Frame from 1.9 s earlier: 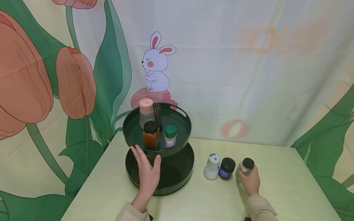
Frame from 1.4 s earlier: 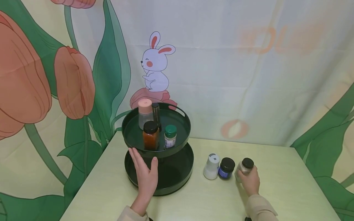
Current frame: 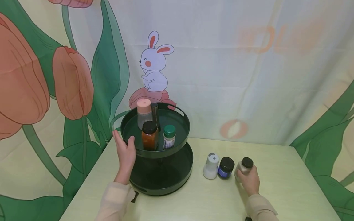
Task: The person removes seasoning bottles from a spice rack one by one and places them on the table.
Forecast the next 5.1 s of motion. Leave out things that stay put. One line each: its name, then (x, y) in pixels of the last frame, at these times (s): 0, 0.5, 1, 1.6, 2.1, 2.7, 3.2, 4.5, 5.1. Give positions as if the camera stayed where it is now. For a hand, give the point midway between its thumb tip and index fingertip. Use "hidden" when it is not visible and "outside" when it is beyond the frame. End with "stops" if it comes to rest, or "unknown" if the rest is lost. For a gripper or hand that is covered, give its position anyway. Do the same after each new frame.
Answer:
left hand: (125, 130) (125, 130) (126, 131) (128, 134) (131, 136) unknown
right hand: (234, 161) (234, 161) (234, 161) (234, 161) (234, 161) (234, 161) (235, 161) (233, 149) (224, 143)

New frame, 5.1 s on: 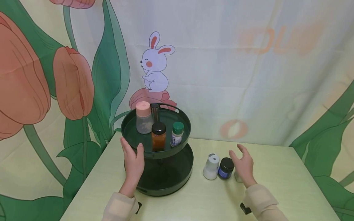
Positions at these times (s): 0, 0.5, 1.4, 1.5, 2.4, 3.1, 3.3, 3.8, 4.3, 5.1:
right hand: (224, 143) (213, 139) (192, 134) (190, 133) (179, 129) (173, 129) (172, 129) (171, 130) (172, 130) (176, 123)

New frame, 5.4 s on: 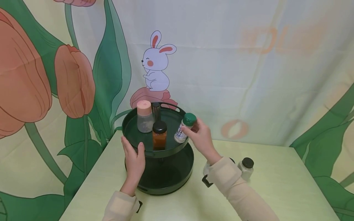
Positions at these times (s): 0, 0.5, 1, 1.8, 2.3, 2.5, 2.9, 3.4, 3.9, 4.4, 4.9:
green-capped seasoning bottle: (185, 128) (195, 127) (203, 132) (207, 144) (209, 150) (209, 151) (211, 156) (212, 162) (213, 167) (213, 170) (213, 173)
right hand: (179, 121) (189, 122) (196, 127) (199, 137) (201, 143) (201, 144) (203, 148) (204, 154) (205, 158) (205, 162) (205, 164)

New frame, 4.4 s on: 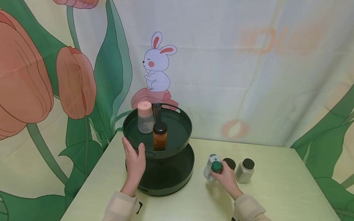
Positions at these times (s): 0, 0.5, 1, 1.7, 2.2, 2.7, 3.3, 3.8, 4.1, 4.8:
green-capped seasoning bottle: (214, 171) (214, 174) (214, 177) (215, 178) (216, 179) (215, 179) (214, 182) stops
right hand: (206, 163) (206, 165) (206, 166) (207, 168) (207, 168) (207, 166) (206, 160) (200, 152) (194, 147) (184, 138)

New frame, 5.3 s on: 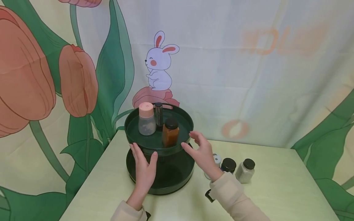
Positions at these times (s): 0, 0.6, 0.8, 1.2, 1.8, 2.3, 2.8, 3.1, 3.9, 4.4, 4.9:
black-capped jar of orange spice: (170, 133) (170, 133) (170, 133) (170, 133) (175, 131) (176, 131) (177, 130) (177, 130) (178, 130) (183, 125) (186, 128)
left hand: (144, 142) (147, 146) (143, 145) (130, 132) (129, 127) (130, 130) (132, 133) (133, 133) unknown
right hand: (181, 135) (177, 130) (177, 130) (176, 126) (174, 126) (173, 125) (172, 124) (173, 123) (173, 123) (178, 120) (181, 122)

